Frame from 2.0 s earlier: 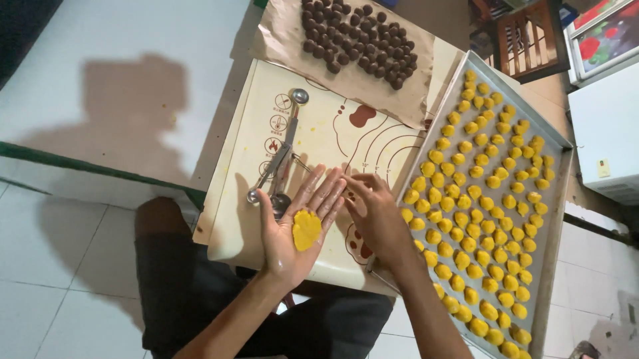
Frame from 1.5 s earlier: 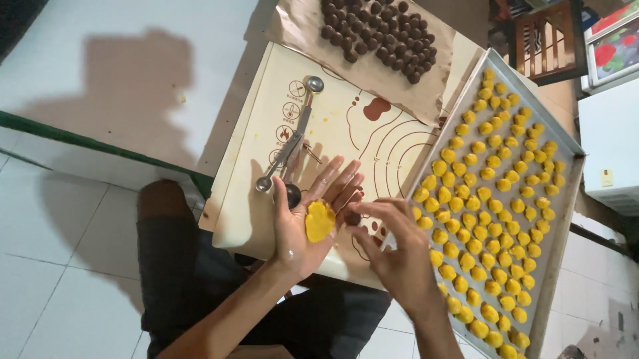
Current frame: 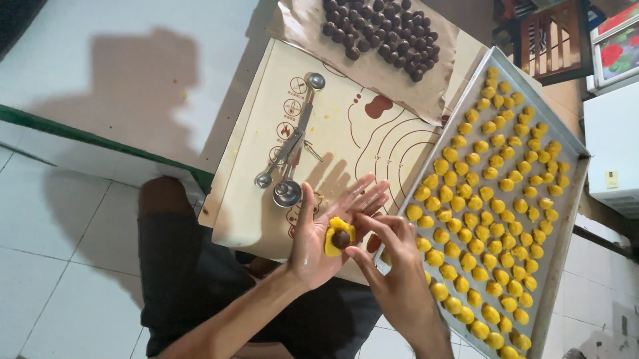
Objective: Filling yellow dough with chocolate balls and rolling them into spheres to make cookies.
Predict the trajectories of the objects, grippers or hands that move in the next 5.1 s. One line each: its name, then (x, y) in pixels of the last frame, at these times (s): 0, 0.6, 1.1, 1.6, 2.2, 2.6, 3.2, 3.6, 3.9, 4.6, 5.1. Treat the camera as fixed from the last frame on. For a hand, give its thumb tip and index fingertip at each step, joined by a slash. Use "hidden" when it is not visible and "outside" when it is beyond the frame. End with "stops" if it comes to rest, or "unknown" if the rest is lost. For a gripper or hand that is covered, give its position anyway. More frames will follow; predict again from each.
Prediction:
yellow dough piece: (337, 236) (335, 235) (334, 236) (339, 244) (339, 245) (344, 248) (344, 248) (342, 242) (344, 247) (348, 240) (350, 223)
chocolate ball: (341, 239) (337, 237) (335, 240) (341, 247) (340, 248) (343, 250) (342, 250) (342, 243) (344, 249) (343, 245) (352, 231)
left hand: (302, 187)/(372, 175) (318, 190)/(368, 173) (315, 188)/(372, 180) (317, 193)/(382, 189) (320, 192)/(384, 194) (329, 197)/(390, 198) (324, 190)/(391, 202) (326, 183)/(389, 195) (336, 187)/(394, 202) (325, 188)/(383, 196) (319, 179)/(363, 180)
right hand: (346, 254)/(355, 219) (339, 264)/(345, 226) (344, 274)/(349, 236) (340, 262)/(339, 229) (343, 258)/(339, 224) (342, 258)/(339, 237) (343, 257)/(340, 235) (353, 262)/(353, 227) (354, 264)/(351, 237) (344, 254)/(345, 235) (349, 245)/(355, 217)

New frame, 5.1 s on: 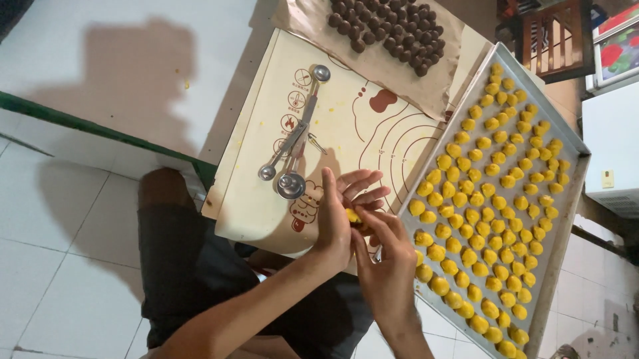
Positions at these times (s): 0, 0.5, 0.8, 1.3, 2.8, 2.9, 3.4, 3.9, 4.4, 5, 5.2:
yellow dough piece: (352, 216) (360, 235) (356, 234) (350, 233) (383, 214) (385, 214) (380, 216) (383, 222) (385, 230) (387, 227) (383, 221)
chocolate ball: (354, 224) (355, 241) (351, 238) (344, 233) (388, 213) (388, 212) (385, 215) hidden hidden hidden hidden
left hand: (322, 171)/(366, 173) (340, 178)/(399, 189) (327, 184)/(397, 191) (329, 177)/(395, 191) (366, 216)/(364, 211) (379, 220)/(380, 210) (371, 217)/(380, 209) (372, 231)/(391, 214) (379, 236)/(393, 230) (389, 236)/(400, 223) (391, 235)/(405, 205)
right hand: (351, 238)/(357, 210) (362, 244)/(356, 206) (351, 252)/(342, 196) (353, 261)/(350, 215) (389, 222)/(382, 193) (386, 224)/(381, 195) (381, 229)/(373, 205) (374, 233)/(369, 217) (382, 235)/(375, 205) (384, 234)/(376, 209) (388, 232)/(373, 207)

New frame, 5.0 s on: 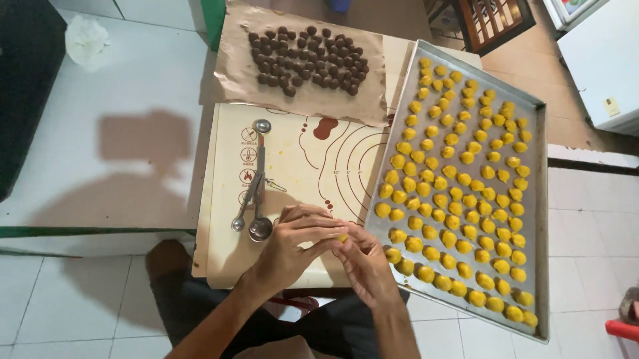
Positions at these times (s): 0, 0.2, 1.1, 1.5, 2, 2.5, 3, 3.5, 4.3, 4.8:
yellow dough piece: (342, 238) (337, 235) (352, 228) (342, 235) (350, 236) (351, 237) hidden hidden hidden (333, 226)
left hand: (341, 247)/(345, 234) (341, 246)/(344, 217) (350, 240)/(352, 212) (347, 245)/(351, 226) (349, 248)/(356, 229) (345, 251)/(355, 226) (350, 251)/(360, 231) (356, 245)/(363, 231) (355, 249)/(369, 240) (322, 200)/(342, 214)
right hand: (345, 244)/(336, 224) (347, 242)/(334, 222) (353, 239)/(348, 211) (349, 232)/(339, 210) (363, 227)/(342, 209) (364, 224)/(344, 213) (356, 230)/(337, 210) (365, 234)/(340, 220) (383, 227)/(345, 217) (359, 216)/(372, 184)

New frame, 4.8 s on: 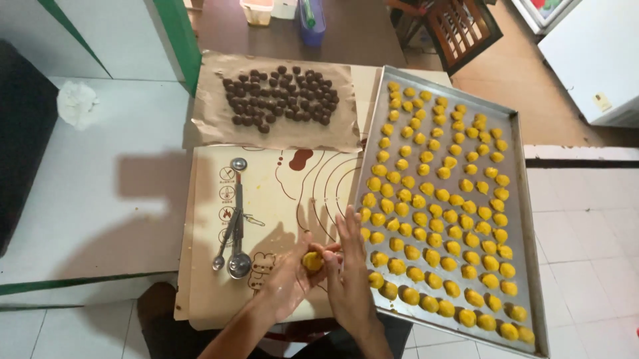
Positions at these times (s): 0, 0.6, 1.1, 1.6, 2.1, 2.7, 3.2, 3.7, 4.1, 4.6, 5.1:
yellow dough piece: (313, 261) (313, 263) (295, 281) (298, 283) (310, 276) (307, 285) (296, 288) (296, 297) (308, 293) (304, 290) (311, 288)
left hand: (299, 236)/(321, 248) (316, 244)/(338, 239) (268, 229)/(316, 210) (259, 243)/(312, 214) (284, 242)/(330, 215) (263, 248)/(319, 217) (261, 248)/(317, 218) (273, 256)/(325, 229) (280, 267)/(328, 236) (280, 267)/(327, 233) (272, 262)/(328, 233)
right hand: (330, 251)/(341, 216) (320, 251)/(327, 215) (290, 299)/(299, 253) (297, 297)/(296, 253) (300, 291)/(309, 238) (314, 282)/(323, 238) (299, 314)/(306, 245) (291, 331)/(292, 258) (294, 316)/(303, 252) (270, 336)/(288, 271) (297, 293)/(313, 235)

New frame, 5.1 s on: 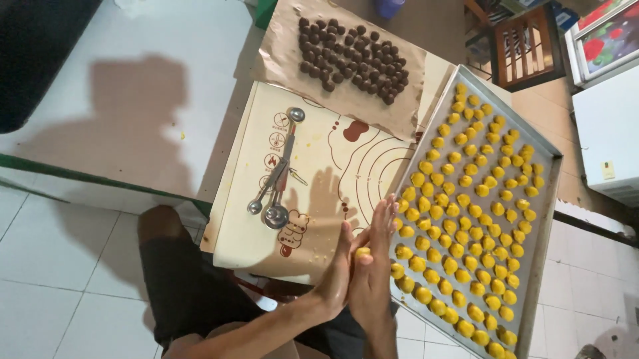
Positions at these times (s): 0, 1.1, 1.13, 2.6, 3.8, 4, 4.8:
yellow dough piece: (362, 254) (362, 257) (359, 256) (364, 270) (361, 273) (337, 274) hidden
left hand: (330, 218)/(378, 207) (336, 223)/(379, 216) (338, 222)/(378, 216) (342, 230)/(387, 226) (344, 229)/(389, 227) (320, 204)/(375, 201) (346, 231)/(393, 234)
right hand: (366, 257)/(379, 206) (364, 259)/(381, 209) (363, 264)/(375, 210) (345, 298)/(370, 239) (375, 291)/(382, 223) (340, 319)/(350, 247) (365, 275)/(379, 223)

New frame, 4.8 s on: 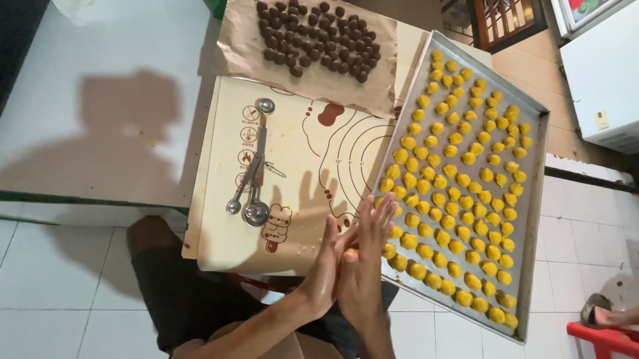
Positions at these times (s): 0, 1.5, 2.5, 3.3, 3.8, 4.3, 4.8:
yellow dough piece: hidden (338, 261) (339, 267) (358, 261) stops
left hand: (325, 218)/(378, 214) (308, 204)/(365, 190) (311, 203)/(367, 191) (337, 223)/(380, 218) (340, 227)/(387, 223) (339, 224)/(385, 216) (331, 215)/(385, 205)
right hand: (345, 262)/(359, 206) (347, 290)/(353, 225) (338, 302)/(356, 236) (365, 272)/(379, 206) (372, 264)/(388, 206) (364, 272)/(380, 212) (368, 272)/(387, 215)

